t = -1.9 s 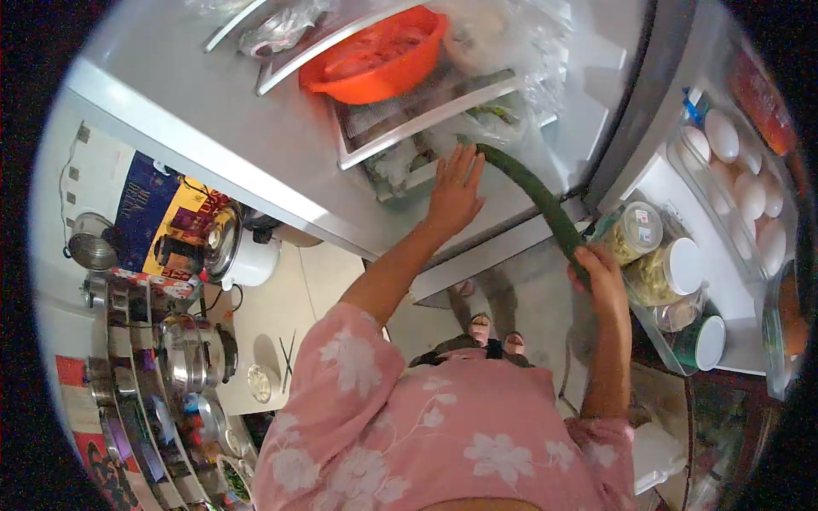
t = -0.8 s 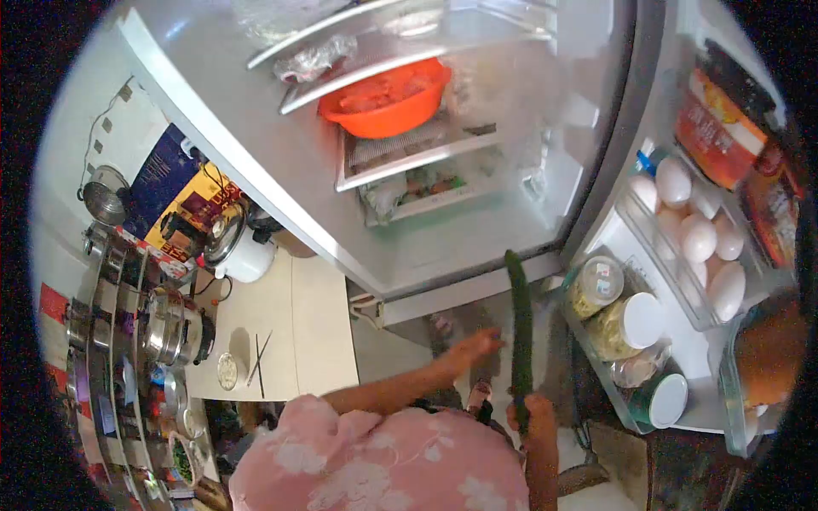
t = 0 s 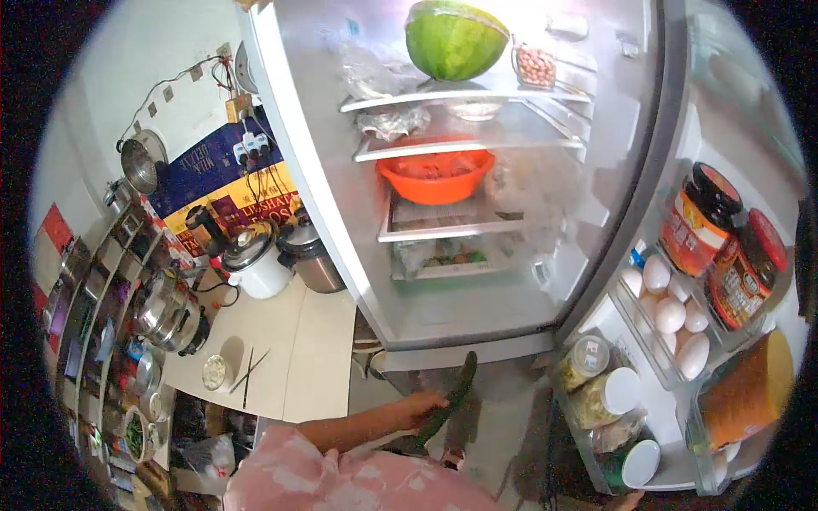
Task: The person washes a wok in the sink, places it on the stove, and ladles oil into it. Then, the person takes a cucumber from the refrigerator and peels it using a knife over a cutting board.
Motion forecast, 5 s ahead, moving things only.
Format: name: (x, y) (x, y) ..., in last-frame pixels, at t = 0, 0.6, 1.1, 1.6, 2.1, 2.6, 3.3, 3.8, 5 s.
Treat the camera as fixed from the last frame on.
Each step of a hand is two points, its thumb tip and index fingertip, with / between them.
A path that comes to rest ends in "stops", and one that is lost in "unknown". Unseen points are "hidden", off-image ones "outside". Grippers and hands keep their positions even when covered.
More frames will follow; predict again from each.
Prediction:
long green cucumber: (450, 404) (403, 407) (318, 427) (275, 427) (243, 439) (241, 460) outside outside outside
refrigerator door: (697, 287) (707, 285) (696, 395) (549, 421) (330, 356) (347, 345) (223, 401) hidden hidden
broad steel cleaver: hidden hidden hidden hidden hidden hidden (149, 505) (149, 505) (140, 472)
left hand: (447, 403)/(451, 408) (396, 415)/(401, 410) (306, 434)/(321, 430) (264, 436)/(278, 430) (239, 451)/(249, 438) (245, 472)/(246, 461) outside outside outside
right hand: (640, 493)/(643, 492) (659, 495)/(659, 493) outside (449, 510)/(460, 509) (373, 420)/(384, 413) (372, 363)/(379, 355) (240, 489)/(240, 487) outside (153, 487)/(151, 479)

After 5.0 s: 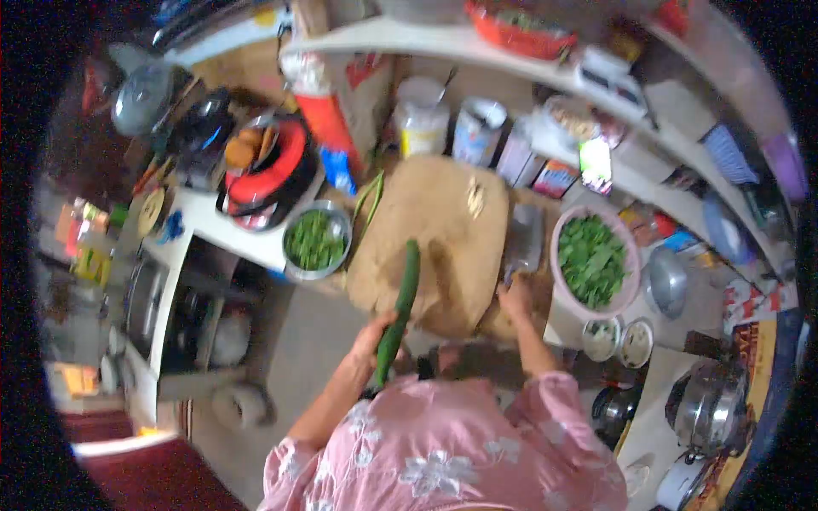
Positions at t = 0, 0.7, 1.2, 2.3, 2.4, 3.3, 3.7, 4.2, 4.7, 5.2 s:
long green cucumber: (403, 310) (403, 286) (403, 288) (400, 277) (400, 278) (386, 278) stops
small black-handled knife: hidden hidden (683, 124) (390, 308) (413, 284) (426, 241) (375, 309) (429, 246) (429, 236) (381, 301)
left hand: (392, 313)/(407, 316) (388, 287)/(404, 294) (383, 301)/(400, 310) (383, 294)/(396, 302) (383, 296)/(397, 301) (369, 293)/(383, 301) (369, 289)/(385, 294) (371, 295)/(388, 304) (371, 288)/(386, 298) (373, 289)/(387, 296)
right hand: (499, 283)/(513, 275) (647, 98)/(645, 89) (684, 131)/(688, 120) (420, 315)/(412, 303) (432, 292)/(426, 282) (437, 249)/(435, 242) (409, 317)/(402, 303) (436, 257)/(432, 249) (438, 244)/(435, 238) (412, 310)/(404, 297)

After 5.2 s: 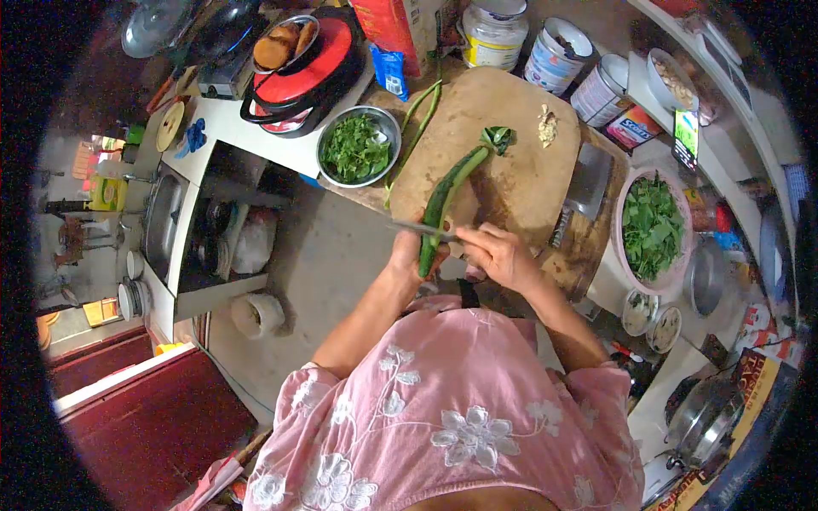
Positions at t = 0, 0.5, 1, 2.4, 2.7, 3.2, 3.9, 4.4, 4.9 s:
small black-handled knife: (435, 231) (501, 160) (467, 195) (455, 205) (472, 179) (509, 161) (450, 223) (448, 232) (477, 174)
left hand: (423, 212)/(439, 222) (425, 214)/(443, 225) (421, 211)/(443, 221) (429, 205)/(446, 217) (432, 212)/(446, 225) (432, 217)/(444, 229) (432, 198)/(456, 213) (437, 198)/(460, 215) (436, 212)/(450, 226)
right hand: (470, 248)/(464, 230) (511, 172)/(508, 163) (488, 213)/(484, 198) (489, 224)/(483, 209) (493, 193)/(489, 182) (518, 172)/(517, 165) (488, 246)/(481, 222) (489, 244)/(482, 224) (496, 186)/(492, 175)

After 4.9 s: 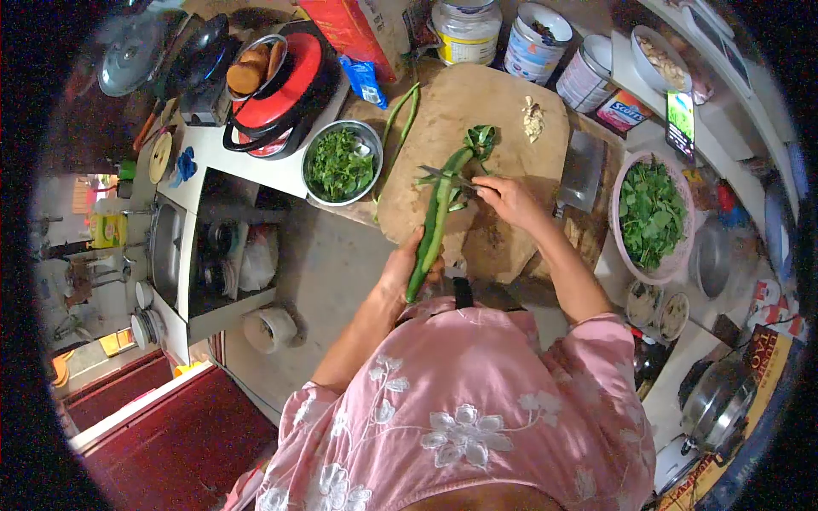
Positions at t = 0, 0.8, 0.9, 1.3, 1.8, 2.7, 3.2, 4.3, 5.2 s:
long green cucumber: (435, 220) (440, 222) (441, 218) (453, 219) (448, 227) (450, 225) (434, 227) (443, 228) (462, 192)
small black-handled knife: (460, 181) (479, 180) (467, 193) (444, 249) (498, 173) (464, 205) (486, 159) (492, 187) (448, 243)
left hand: (420, 228)/(436, 241) (427, 223)/(449, 229) (428, 219)/(448, 223) (431, 216)/(453, 230) (432, 235)/(451, 243) (430, 235)/(447, 240) (412, 241)/(433, 245) (421, 235)/(444, 238) (435, 231)/(449, 232)
right hand: (480, 192)/(476, 181) (494, 195)/(492, 186) (489, 215)/(485, 199) (484, 264)/(475, 246) (514, 188)/(514, 178) (496, 219)/(491, 206) (499, 167)/(497, 159) (503, 191)/(495, 194) (485, 255)/(480, 238)

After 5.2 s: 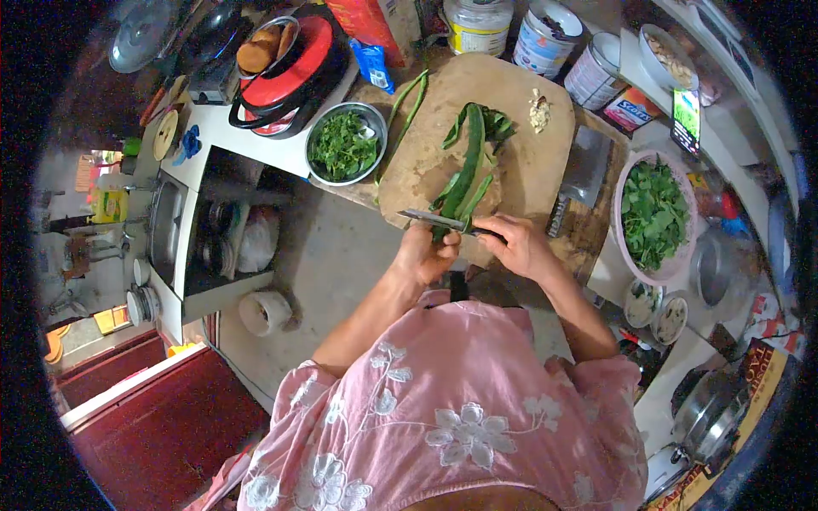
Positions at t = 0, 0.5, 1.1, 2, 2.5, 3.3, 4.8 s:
long green cucumber: (464, 175) (455, 183) (446, 190) (440, 197) (441, 190) (444, 196) (437, 209)
small black-handled knife: (447, 224) (469, 190) (500, 142) (499, 146) (435, 238) (497, 148) (488, 145)
left hand: (434, 212)/(449, 213) (428, 218)/(437, 226) (406, 228)/(417, 239) (396, 233)/(403, 247) (420, 239)/(427, 236) (412, 247)/(420, 240) (392, 259)/(401, 254)
right hand: (484, 238)/(480, 221) (497, 207)/(495, 194) (509, 150)/(510, 139) (506, 157)/(507, 147) (467, 256)/(461, 239) (501, 159)/(501, 149) (498, 156)/(500, 148)

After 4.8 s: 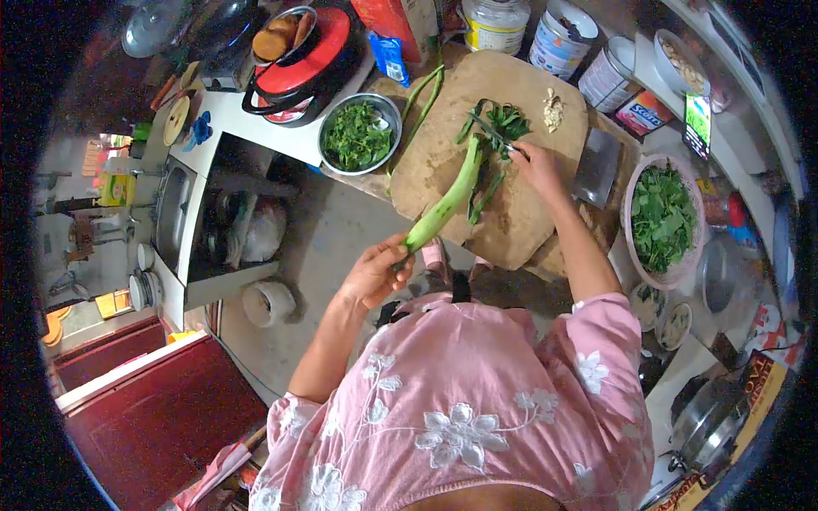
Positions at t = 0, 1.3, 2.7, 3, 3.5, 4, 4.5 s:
long green cucumber: (451, 199) (416, 200) (405, 211) (405, 210) (411, 216) (401, 220) (398, 224)
small black-handled knife: (502, 141) (503, 139) (469, 159) (484, 152) (482, 159) (468, 161) (463, 166)
left hand: (404, 247)/(413, 243) (437, 208)/(421, 194) (428, 224)/(410, 209) (413, 214)/(402, 199) (410, 214)/(416, 215) (400, 209)/(408, 225) (391, 207)/(405, 228)
right hand: (512, 152)/(514, 144) (510, 151)/(511, 143) (484, 174)/(486, 164) (497, 162)/(498, 156) (492, 169)/(493, 163) (481, 174)/(484, 169) (475, 181)/(477, 176)

